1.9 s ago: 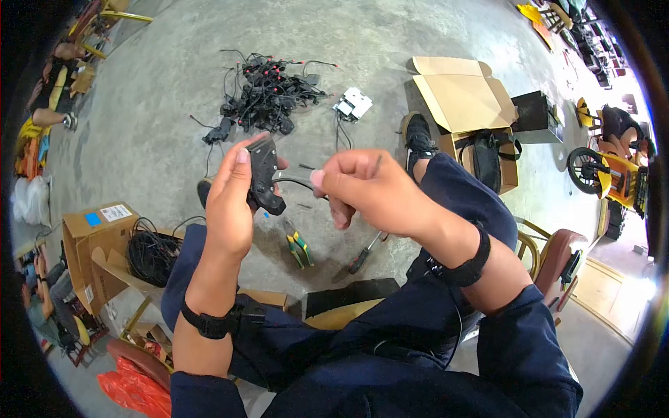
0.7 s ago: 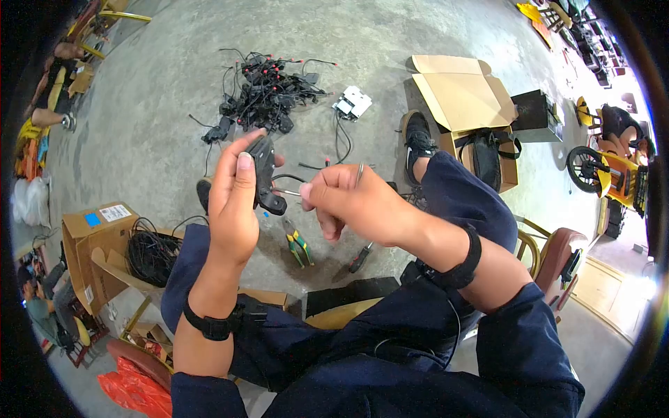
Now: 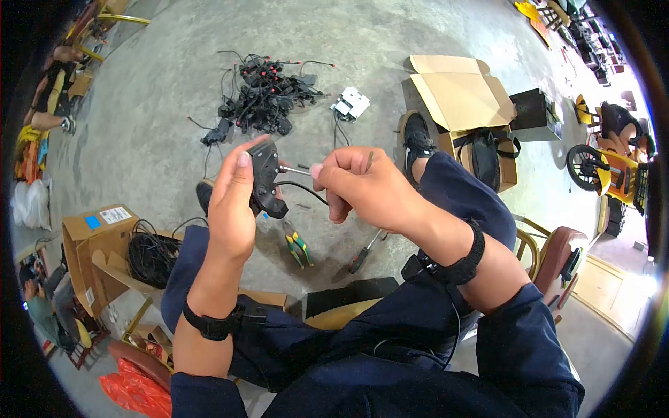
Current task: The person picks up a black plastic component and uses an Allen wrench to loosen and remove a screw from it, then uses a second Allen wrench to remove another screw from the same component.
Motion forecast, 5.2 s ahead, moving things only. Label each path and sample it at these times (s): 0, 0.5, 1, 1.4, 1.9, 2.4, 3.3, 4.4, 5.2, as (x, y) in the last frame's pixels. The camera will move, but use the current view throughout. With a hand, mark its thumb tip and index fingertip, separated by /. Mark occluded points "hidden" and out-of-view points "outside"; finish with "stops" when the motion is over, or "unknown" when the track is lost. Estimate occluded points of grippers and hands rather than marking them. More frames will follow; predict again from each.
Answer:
black plastic component with cable: (266, 178) (261, 177) (265, 179) (265, 183) (263, 182) (257, 178) (270, 186) (275, 188) (283, 186)
silver Allen wrench: (306, 171) (298, 176) (301, 175) (300, 183) (328, 185) (332, 178) (340, 145) (314, 119) (357, 124)
left hand: (240, 151)/(267, 139) (239, 153)/(260, 138) (249, 158)/(264, 140) (244, 156)/(266, 147) (241, 155)/(267, 143) (233, 154)/(257, 139) (240, 154)/(286, 149) (243, 155)/(294, 151) (267, 160)/(297, 165)
right hand: (314, 170)/(322, 190) (307, 172)/(314, 193) (310, 173)/(316, 191) (316, 190)/(320, 184) (312, 183)/(319, 180) (306, 181)/(311, 175) (331, 146)/(328, 140) (323, 149)/(311, 148) (324, 150)/(326, 149)

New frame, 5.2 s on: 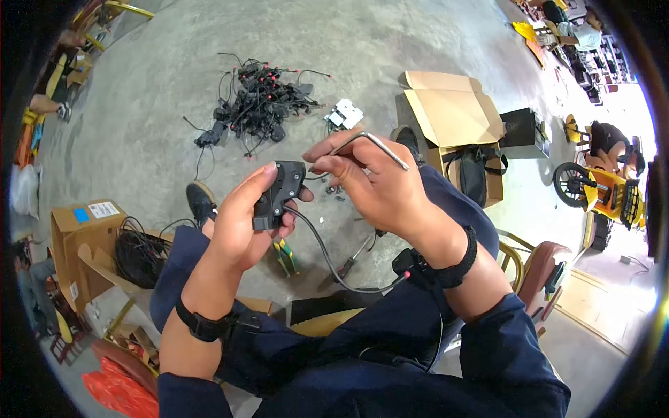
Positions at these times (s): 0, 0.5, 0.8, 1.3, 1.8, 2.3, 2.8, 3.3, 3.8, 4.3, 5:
silver Allen wrench: (358, 137) (342, 146) (337, 156) (340, 151) (337, 153) (347, 149) (344, 152) (346, 133) (337, 148) (353, 141) (338, 156)
right hand: (326, 160)/(326, 159) (315, 175)/(321, 171) (315, 176)/(319, 167) (309, 177)/(327, 171) (316, 175)/(314, 174) (307, 174)/(315, 167) (309, 177)/(306, 174) (315, 176)/(316, 168) (311, 178)/(303, 174) (317, 169)/(323, 165) (305, 178)/(314, 170)

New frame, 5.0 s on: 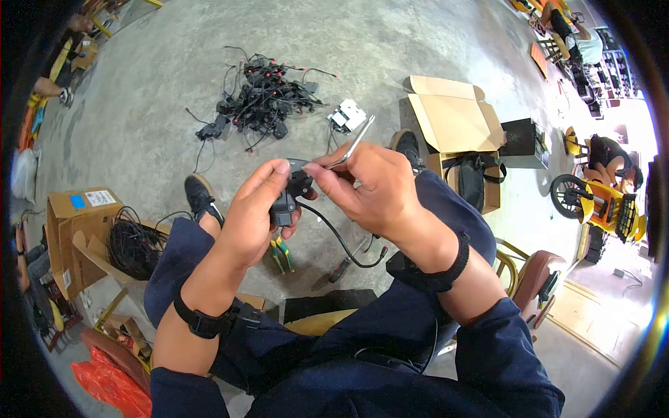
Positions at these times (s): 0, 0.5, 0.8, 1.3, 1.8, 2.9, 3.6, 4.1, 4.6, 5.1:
silver Allen wrench: (348, 154) (334, 154) (346, 152) (335, 144) (357, 140) (351, 134) (342, 143) (350, 131) (344, 154) (355, 142)

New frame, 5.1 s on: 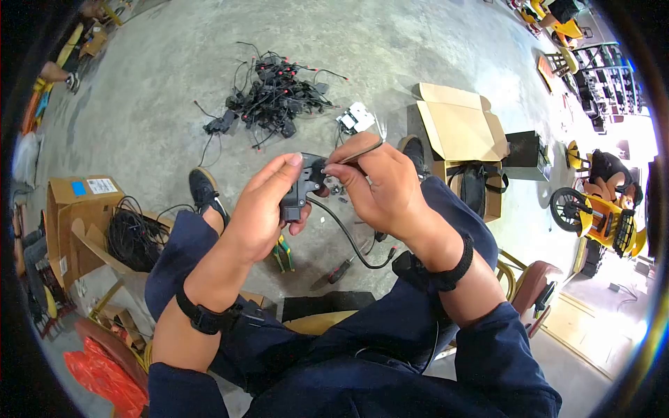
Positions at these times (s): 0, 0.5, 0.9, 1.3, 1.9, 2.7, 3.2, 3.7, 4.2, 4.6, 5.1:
black plastic component with cable: (301, 186) (303, 187) (301, 186) (301, 187) (301, 185) (300, 182) (301, 184) (300, 184) (299, 183) (244, 204) (229, 216)
silver Allen wrench: (374, 145) (366, 149) (379, 148) (378, 151) (378, 172) (383, 150) (386, 154) (387, 123) (362, 146) (370, 197) (318, 211)
left hand: (289, 155)/(315, 166) (292, 156)/(317, 167) (291, 157)/(317, 167) (292, 157)/(317, 169) (292, 157)/(315, 167) (289, 153)/(312, 167) (290, 155)/(315, 167) (288, 155)/(313, 167) (286, 153)/(309, 166) (223, 176)/(257, 179) (209, 187)/(235, 194)
right hand: (335, 167)/(338, 162) (337, 170)/(338, 168) (340, 172)/(338, 163) (338, 177)/(333, 168) (338, 178)/(336, 166) (339, 166)/(348, 164) (341, 172)/(347, 167) (365, 139)/(354, 154) (337, 160)/(341, 166) (362, 216)/(367, 217) (317, 224)/(322, 222)

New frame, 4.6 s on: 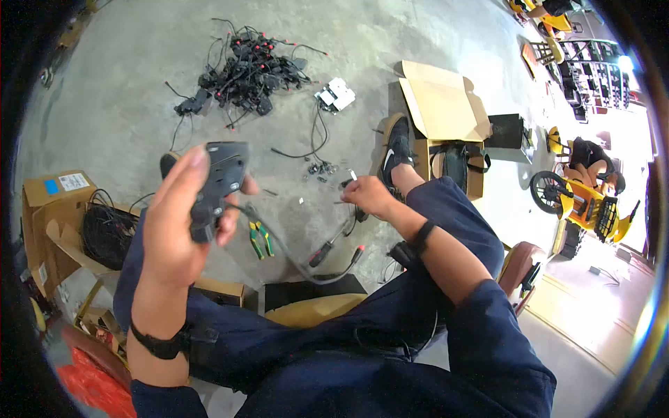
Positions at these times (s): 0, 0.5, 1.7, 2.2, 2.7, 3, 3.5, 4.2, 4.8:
black plastic component with cable: (219, 186) (203, 201) (228, 258) (283, 337) (322, 361) (317, 319) (318, 321) (322, 320) (324, 319)
silver Allen wrench: (352, 176) (296, 192) (422, 263) (404, 326) (408, 354) (402, 337) (384, 337) (381, 322) (383, 321)
left hand: (194, 153)/(234, 156) (179, 170)/(208, 177) (212, 240)/(240, 237) (269, 326)/(292, 320) (308, 354)/(330, 340) (306, 310)/(326, 293) (309, 314)/(322, 295) (316, 314)/(326, 296) (319, 313)/(329, 296)
right hand: (344, 196)/(349, 197) (295, 205)/(300, 204) (412, 265)/(390, 278) (427, 317)/(387, 317) (395, 361)/(384, 349) (382, 342)/(375, 335) (357, 342)/(354, 335) (353, 327)/(354, 319) (350, 327)/(352, 324)

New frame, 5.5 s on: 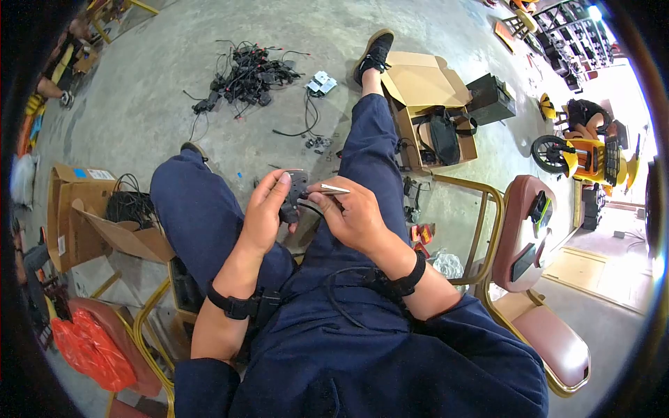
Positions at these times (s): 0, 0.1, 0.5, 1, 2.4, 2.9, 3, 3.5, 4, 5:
silver Allen wrench: (334, 190) (342, 187) (338, 192) (344, 190) (348, 187) (351, 182) (348, 189) (343, 192) (347, 186) (348, 182)

